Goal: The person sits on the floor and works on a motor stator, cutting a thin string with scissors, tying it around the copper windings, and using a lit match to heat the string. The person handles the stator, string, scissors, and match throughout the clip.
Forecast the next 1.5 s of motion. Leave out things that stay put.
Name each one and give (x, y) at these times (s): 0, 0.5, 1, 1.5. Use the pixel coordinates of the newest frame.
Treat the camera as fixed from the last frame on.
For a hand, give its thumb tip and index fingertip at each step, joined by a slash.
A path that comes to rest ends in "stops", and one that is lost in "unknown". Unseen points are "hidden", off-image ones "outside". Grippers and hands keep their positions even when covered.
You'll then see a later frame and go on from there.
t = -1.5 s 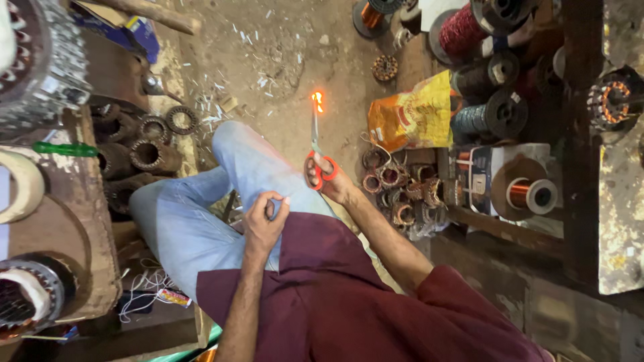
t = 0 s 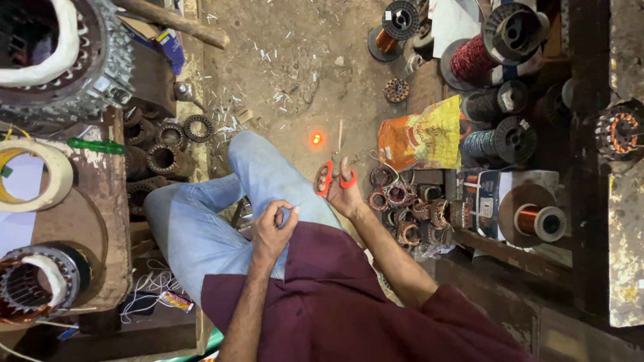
red-handled scissors: (337, 166) (300, 161) (260, 162) (249, 161)
left hand: (295, 210)/(288, 208) (251, 294)/(235, 267) outside outside
right hand: (349, 159)/(329, 174) (281, 171)/(282, 175) (245, 177)/(256, 180) (236, 174)/(251, 188)

